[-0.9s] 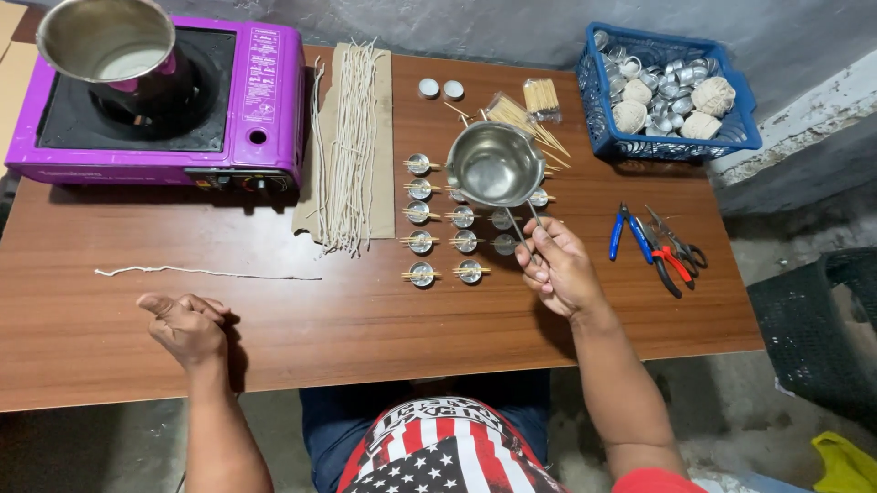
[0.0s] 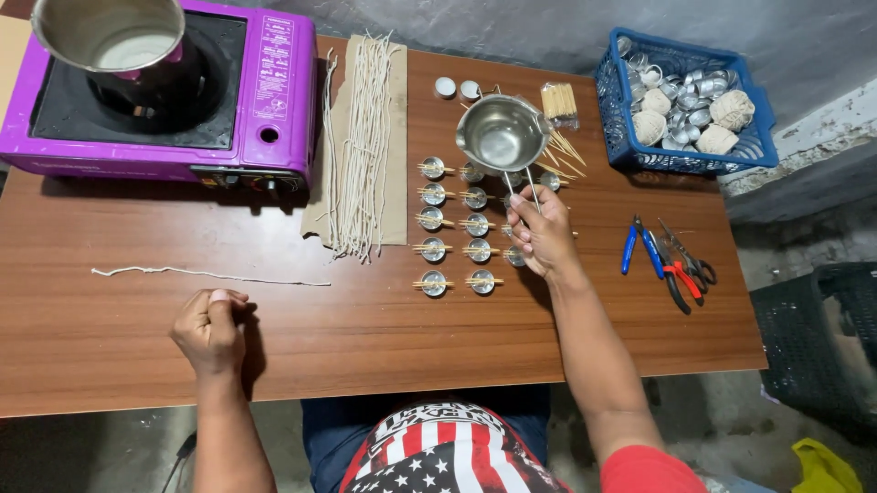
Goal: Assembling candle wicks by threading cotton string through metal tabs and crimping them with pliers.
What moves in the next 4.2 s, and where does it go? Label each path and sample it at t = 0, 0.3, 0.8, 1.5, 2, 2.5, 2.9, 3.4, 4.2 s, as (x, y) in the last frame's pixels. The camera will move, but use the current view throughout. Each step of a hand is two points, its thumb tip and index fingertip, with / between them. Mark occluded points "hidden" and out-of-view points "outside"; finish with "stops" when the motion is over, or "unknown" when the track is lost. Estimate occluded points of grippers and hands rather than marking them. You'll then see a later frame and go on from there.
small steel pouring pot with wire handle: (502, 134) (498, 132) (497, 130) (495, 130) (496, 129) (497, 128) (496, 129) (527, 135) (539, 144)
right hand: (513, 196)/(521, 193) (509, 193)/(517, 189) (505, 191)/(515, 188) (505, 192)/(514, 187) (505, 191)/(514, 187) (506, 191)/(514, 186) (509, 191)/(517, 188) (535, 197)/(544, 195) (541, 205)/(553, 207)

